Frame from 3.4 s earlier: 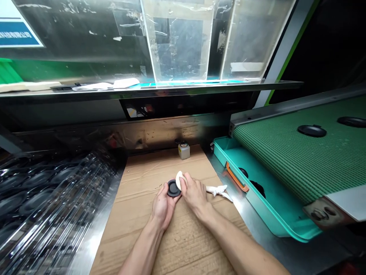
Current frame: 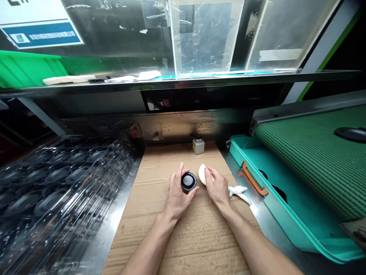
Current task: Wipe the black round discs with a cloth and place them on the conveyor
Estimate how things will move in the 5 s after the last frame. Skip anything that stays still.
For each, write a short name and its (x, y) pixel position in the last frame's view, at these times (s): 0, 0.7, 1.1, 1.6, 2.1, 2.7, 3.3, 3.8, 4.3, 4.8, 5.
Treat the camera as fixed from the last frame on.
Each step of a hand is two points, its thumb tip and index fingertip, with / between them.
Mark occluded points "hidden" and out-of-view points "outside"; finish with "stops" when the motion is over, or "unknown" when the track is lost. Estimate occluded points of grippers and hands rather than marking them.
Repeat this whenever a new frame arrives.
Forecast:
white round wiping pad: (202, 173) (201, 175) (198, 173) (197, 175) (196, 176) (195, 178) (187, 173) (191, 177) (191, 192) (196, 192) (189, 193)
black round disc: (188, 182) (172, 177) (156, 167) (158, 167) stops
black round disc: (352, 134) (352, 134) (352, 134) (352, 134) (312, 127) (178, 179) (181, 184) (183, 186) (183, 185) (187, 187) (185, 187)
left hand: (195, 188)/(182, 165) (175, 176)/(174, 173) (164, 162)/(159, 155) (341, 126)/(326, 115) (338, 121)/(312, 122) (175, 175)/(181, 172) (179, 176)/(186, 175) (179, 177)/(185, 177) (180, 177)/(187, 176) (185, 179)/(191, 178) (186, 179)/(191, 180)

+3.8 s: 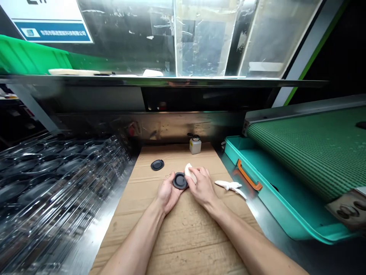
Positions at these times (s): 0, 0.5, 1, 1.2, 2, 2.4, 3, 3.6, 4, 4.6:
white round wiping pad: (189, 171) (189, 185) (193, 186) (186, 186) (185, 174) (184, 174) (197, 174) (186, 188) (195, 180) (192, 189)
right hand: (187, 178)/(187, 168) (187, 184)/(185, 176) (188, 180)/(190, 183) (186, 177)/(187, 178) (188, 171)/(189, 173) (188, 173)/(189, 175) (200, 169)/(199, 170) (189, 178)/(188, 178) (194, 174)/(192, 175) (189, 182)/(189, 185)

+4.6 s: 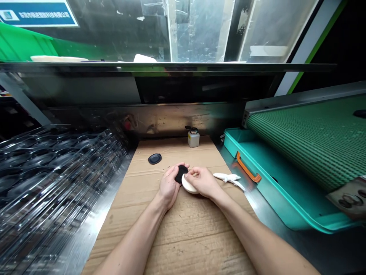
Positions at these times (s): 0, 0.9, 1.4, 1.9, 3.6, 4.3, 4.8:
white round wiping pad: (189, 183) (192, 173) (193, 173) (197, 172) hidden hidden (198, 164)
black round disc: (181, 174) (175, 173) (176, 168) (181, 172) hidden hidden hidden
black round disc: (360, 114) (360, 114) (360, 114) (360, 114) (360, 114) outside (186, 143)
left hand: (179, 167)/(184, 163) (167, 167)/(176, 163) (177, 166)/(173, 158) (195, 183)/(175, 153) (287, 162)/(289, 158) outside (203, 146)/(192, 133)
right hand: (185, 176)/(187, 180) (194, 166)/(195, 167) stops

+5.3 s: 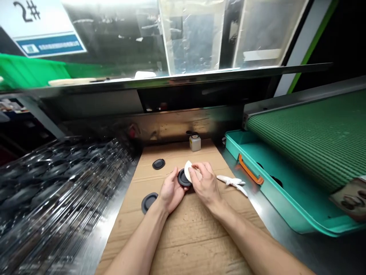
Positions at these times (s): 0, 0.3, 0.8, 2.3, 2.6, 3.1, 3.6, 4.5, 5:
white round wiping pad: (189, 170) (180, 180) (180, 177) (188, 181) (180, 183) (191, 169) (183, 170) (188, 187) (189, 170)
right hand: (193, 170)/(191, 167) (179, 183)/(180, 172) (181, 180)/(179, 170) (190, 177)/(185, 175) (185, 176)/(184, 171) (190, 173)/(190, 169) (185, 173)/(186, 170) (188, 176)/(187, 177) (190, 171)/(191, 171)

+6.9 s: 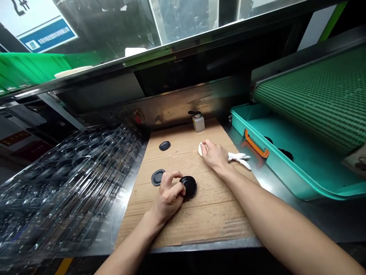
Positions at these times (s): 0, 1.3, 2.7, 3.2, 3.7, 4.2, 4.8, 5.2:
white round wiping pad: (201, 149) (202, 150) (200, 146) (199, 148) (197, 149) (196, 150) (179, 159) (183, 151)
black round disc: (188, 187) (186, 186) (163, 146) stops
black round disc: outside outside outside outside (365, 18) (178, 153) (183, 156) (180, 156)
left hand: (180, 191)/(184, 196) (172, 189)/(177, 193) (191, 130)/(188, 120) outside outside (173, 145)/(180, 145) (178, 150)/(184, 147) (178, 150)/(183, 148)

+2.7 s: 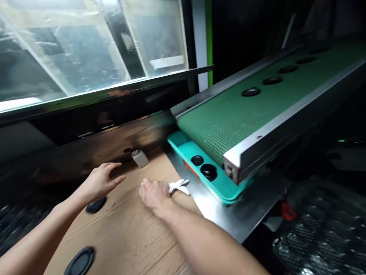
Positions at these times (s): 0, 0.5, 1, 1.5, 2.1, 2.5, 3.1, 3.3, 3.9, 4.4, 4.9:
white round wiping pad: (141, 191) (140, 193) (138, 196) (136, 199) (111, 224) (115, 210) (121, 222) (120, 220) (128, 209) (125, 197) (127, 202)
black round disc: (250, 92) (254, 88) (200, 94) (114, 211) (124, 211) (118, 214) (120, 212) (121, 209) (125, 213) stops
left hand: (126, 176)/(123, 165) (260, 82)/(256, 80) (206, 90)/(205, 84) (101, 207)/(113, 200) (111, 208)/(119, 201) (110, 209)/(117, 203) (110, 208)/(116, 203) (112, 207)/(118, 202) (115, 208)/(121, 204) stops

